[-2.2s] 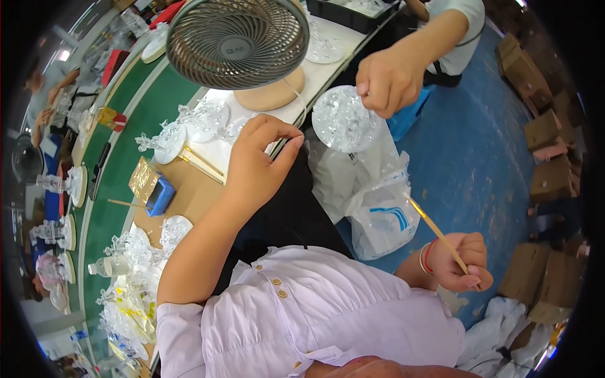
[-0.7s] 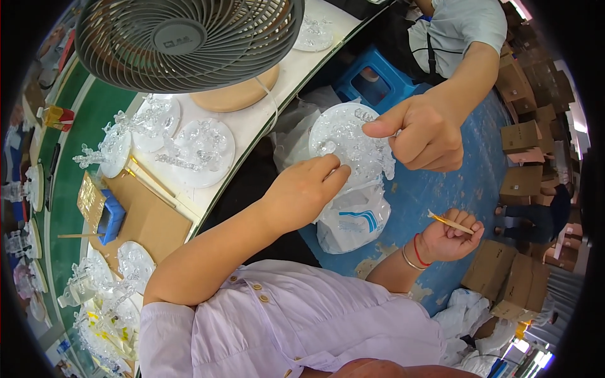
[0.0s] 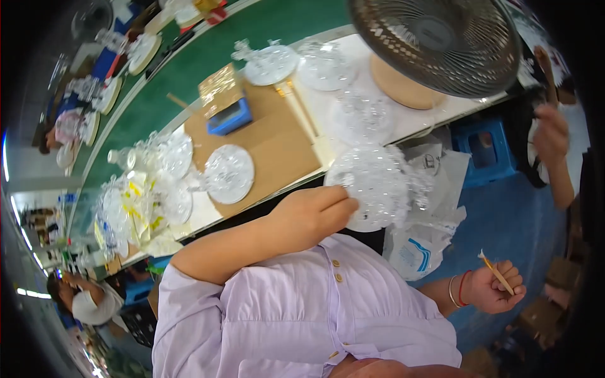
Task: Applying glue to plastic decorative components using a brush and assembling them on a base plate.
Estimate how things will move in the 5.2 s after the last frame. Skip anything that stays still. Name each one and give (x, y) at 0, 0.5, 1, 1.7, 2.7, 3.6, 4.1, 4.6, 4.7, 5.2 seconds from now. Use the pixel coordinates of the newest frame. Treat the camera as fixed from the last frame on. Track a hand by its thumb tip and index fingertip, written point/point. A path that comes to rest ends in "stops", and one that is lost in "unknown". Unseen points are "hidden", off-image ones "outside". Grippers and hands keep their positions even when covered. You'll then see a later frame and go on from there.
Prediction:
wooden glue brush: (497, 273) (306, 97) (215, 77) (220, 99) (263, 107) (266, 161) (261, 159) (263, 147) (267, 144) (266, 143)
clear ornament on round white base: (372, 187) (268, 171) (276, 159) (282, 151) stops
left hand: (343, 219)/(352, 210) (271, 199)/(272, 192) (283, 191)/(282, 178) (288, 191)/(290, 173) (281, 194)/(284, 170) stops
right hand: (522, 292)/(508, 293) (366, 113)/(374, 83) (220, 67)/(221, 58) (219, 100)/(221, 93) (272, 82)/(281, 70) (277, 172)/(278, 169) (275, 169)/(270, 165) (274, 151)/(263, 146) (276, 152)/(268, 143) (272, 146)/(268, 139)

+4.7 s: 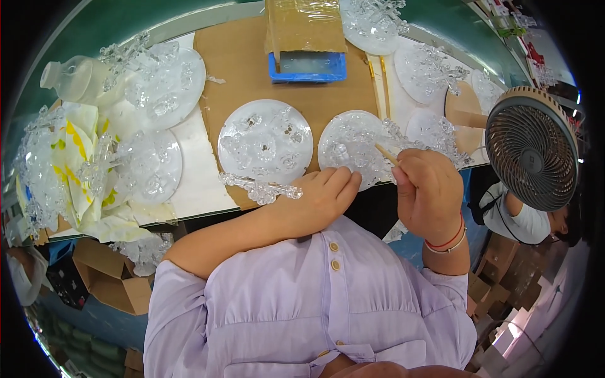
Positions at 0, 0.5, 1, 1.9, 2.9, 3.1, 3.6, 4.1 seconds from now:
wooden glue brush: (388, 156) (392, 158) (401, 159) (401, 156) (431, 255) (410, 232) (396, 203) (398, 203)
right hand: (392, 171)/(401, 164) (397, 166)/(405, 161) (405, 164)/(415, 163) (409, 157)/(416, 158) (450, 301)/(457, 287) (417, 261)/(424, 262) (398, 223)/(408, 226) (399, 221)/(409, 224)

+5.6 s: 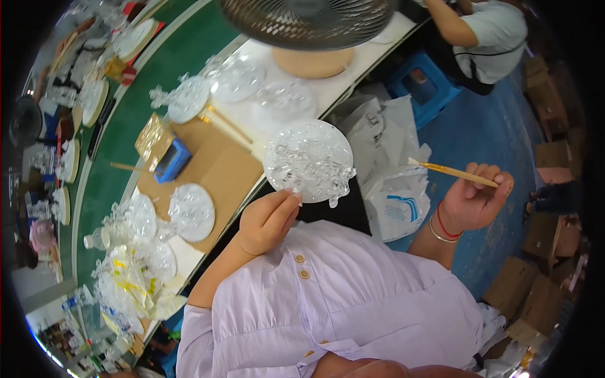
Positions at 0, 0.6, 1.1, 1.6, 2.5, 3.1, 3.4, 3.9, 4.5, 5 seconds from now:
wooden glue brush: (456, 173) (480, 191) (469, 180) (463, 175) (464, 168) (459, 162) (453, 153) (438, 129) (210, 148) (164, 157)
clear ornament on round white base: (309, 162) (416, 62) (396, 51) (400, 54) (393, 51) (384, 38) (389, 37) (386, 39) hidden hidden
left hand: (295, 204)/(298, 195) (390, 76)/(389, 70) (370, 67)/(370, 62) (371, 74)/(370, 69) (366, 68)/(365, 61) (360, 55)/(360, 45) (361, 68)/(364, 48) (360, 190)/(345, 188) (205, 277)/(197, 276) (185, 259)/(173, 259)
right hand: (510, 186)/(496, 180) (503, 213)/(501, 210) (493, 202)/(488, 193) (491, 194)/(486, 189) (496, 183)/(489, 180) (489, 173)/(482, 170) (489, 161)/(481, 160) (484, 131)/(469, 126) (237, 116)/(241, 121) (162, 142)/(167, 140)

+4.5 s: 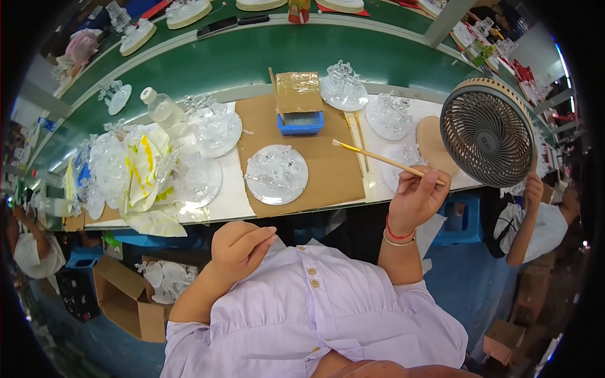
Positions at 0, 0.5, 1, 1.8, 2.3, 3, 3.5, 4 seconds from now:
wooden glue brush: (389, 162) (337, 120) (324, 112) (347, 119) (362, 132) (341, 179) (332, 177) (340, 177)
left hand: (272, 236)/(271, 231) (252, 203)/(248, 194) (260, 198)/(254, 182) (259, 193)/(259, 179) (264, 198)/(263, 175) (259, 196)/(270, 179) (261, 197)/(267, 181) (262, 197)/(272, 180)
right hand: (436, 172)/(426, 172) (357, 114)/(359, 117) (332, 104)/(336, 107) (375, 116)/(375, 117) (397, 135)/(396, 135) (362, 180)/(363, 179) (349, 177)/(351, 176) (354, 176)/(356, 173)

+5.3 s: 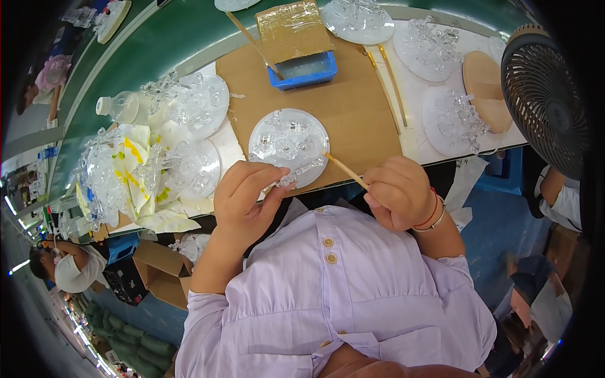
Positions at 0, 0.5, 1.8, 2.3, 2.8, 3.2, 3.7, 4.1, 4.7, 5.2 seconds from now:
wooden glue brush: (350, 172) (370, 168) (444, 136) (462, 99) (449, 98) (468, 100) (461, 104) (445, 110) (337, 50) (350, 52)
clear ornament on round white base: (236, 4) (236, 4) hidden (94, 263) (103, 228) (101, 221) (98, 221) (98, 221) hidden hidden
left hand: (287, 183)/(284, 172) (304, 182)/(295, 166) unknown
right hand: (367, 190)/(374, 189) (386, 182)/(391, 181) (488, 175)/(488, 165) (526, 142)/(513, 126) (529, 176)/(531, 149) (532, 155)/(514, 128) (516, 150)/(519, 144) (510, 151)/(501, 139) (342, 38)/(355, 41) (361, 38)/(371, 43)

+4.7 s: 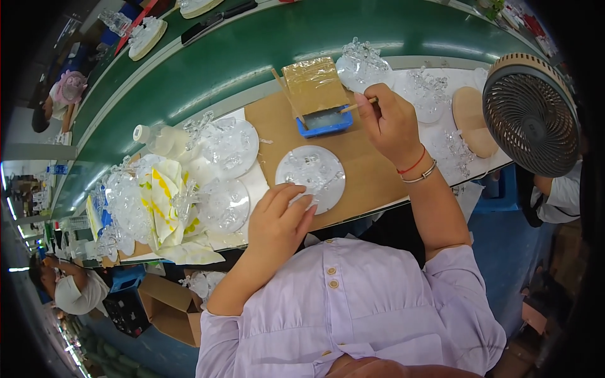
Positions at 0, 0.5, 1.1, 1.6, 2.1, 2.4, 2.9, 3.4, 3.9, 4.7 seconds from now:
wooden glue brush: (354, 106) (365, 108) (380, 180) (367, 175) (371, 186) (364, 188) (366, 176) (370, 197) (365, 205) (374, 204)
left hand: (312, 211)/(310, 199) (301, 218)/(301, 201) (311, 217)/(303, 202) (310, 217)/(305, 207) (314, 216)/(308, 204) (316, 214)/(309, 202) (317, 216)/(310, 202) (318, 214)/(314, 201) (313, 210)/(319, 202) (315, 217)/(323, 203)
right hand: (358, 96)/(368, 98) (373, 96)/(381, 100) (398, 181)/(402, 176) (381, 175)/(384, 172) (383, 184)/(384, 180) (379, 188)/(382, 187) (381, 175)/(384, 173) (383, 195)/(386, 194) (379, 209)/(382, 209) (385, 206)/(388, 205)

